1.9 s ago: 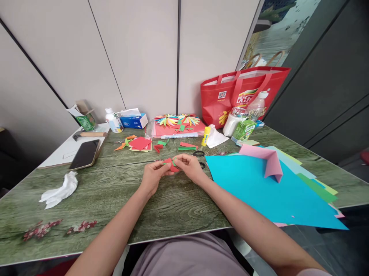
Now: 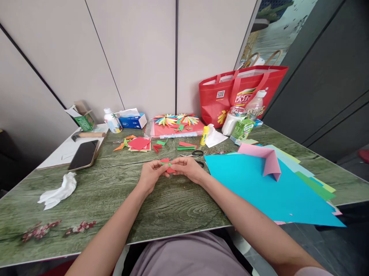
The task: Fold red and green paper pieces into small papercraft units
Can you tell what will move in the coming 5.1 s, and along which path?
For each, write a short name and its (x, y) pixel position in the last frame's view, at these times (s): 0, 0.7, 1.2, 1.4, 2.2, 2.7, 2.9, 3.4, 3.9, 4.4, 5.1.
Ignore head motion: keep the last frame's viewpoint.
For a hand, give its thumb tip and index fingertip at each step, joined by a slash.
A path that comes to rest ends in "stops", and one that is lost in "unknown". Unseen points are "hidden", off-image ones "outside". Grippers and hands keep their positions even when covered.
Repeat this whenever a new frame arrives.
red and green folded paper piece: (168, 165) (169, 165) (168, 167) (168, 168) (167, 173) (167, 172) (167, 172) (167, 172) (167, 172) (168, 171) (169, 168)
right hand: (171, 167)/(171, 165) (171, 166)/(172, 164) (170, 168)/(171, 166) (172, 170)/(171, 167) (172, 175)/(170, 172) (172, 174)/(169, 171) (172, 174)/(169, 172) (171, 174)/(169, 172) (170, 174)/(169, 172) (170, 174)/(171, 169) (171, 169)/(174, 166)

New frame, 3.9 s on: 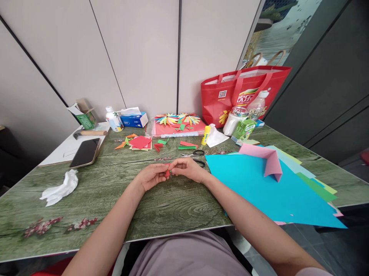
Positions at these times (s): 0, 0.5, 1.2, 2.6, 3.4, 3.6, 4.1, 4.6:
red and green folded paper piece: (168, 171) (169, 170) (170, 167) (171, 162) stops
left hand: (170, 168)/(172, 169) (172, 167)/(172, 171) (172, 164)/(172, 169) (171, 163)/(170, 161) stops
right hand: (171, 172)/(170, 171) (171, 173)/(173, 168) (172, 167)/(175, 165) (174, 164)/(173, 160) (174, 165)/(173, 161) (174, 166)/(172, 161) (173, 166)/(171, 162) (174, 163)/(175, 160)

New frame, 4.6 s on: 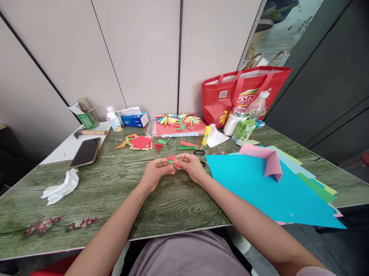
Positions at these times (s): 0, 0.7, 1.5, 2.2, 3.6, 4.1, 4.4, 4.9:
left hand: (175, 167)/(172, 162) (171, 161)/(169, 158) stops
right hand: (175, 162)/(176, 159) (174, 165)/(174, 161) (172, 166)/(173, 162) (171, 164)/(174, 165) (170, 167)/(171, 162) (176, 165)/(171, 164) (173, 167)/(168, 167) (174, 160)/(173, 159)

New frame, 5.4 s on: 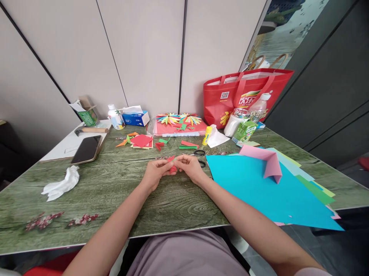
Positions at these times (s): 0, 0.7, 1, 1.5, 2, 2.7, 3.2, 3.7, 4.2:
red and green folded paper piece: (172, 164) (165, 161) (167, 162) (167, 161) stops
left hand: (175, 164)/(175, 166) (167, 158)/(166, 162) (169, 160)/(167, 162) (169, 160)/(167, 164) (170, 161)/(168, 164) (170, 160)/(169, 163) (173, 163)/(172, 161) (173, 164)/(171, 162) (173, 160)/(172, 163)
right hand: (173, 163)/(175, 163) (174, 165)/(172, 165) (172, 168)/(168, 167) (172, 167)/(169, 168) (171, 167)/(171, 168) (173, 165)/(175, 162) (173, 164)/(175, 159) (173, 163)/(175, 162) (174, 162)/(176, 163)

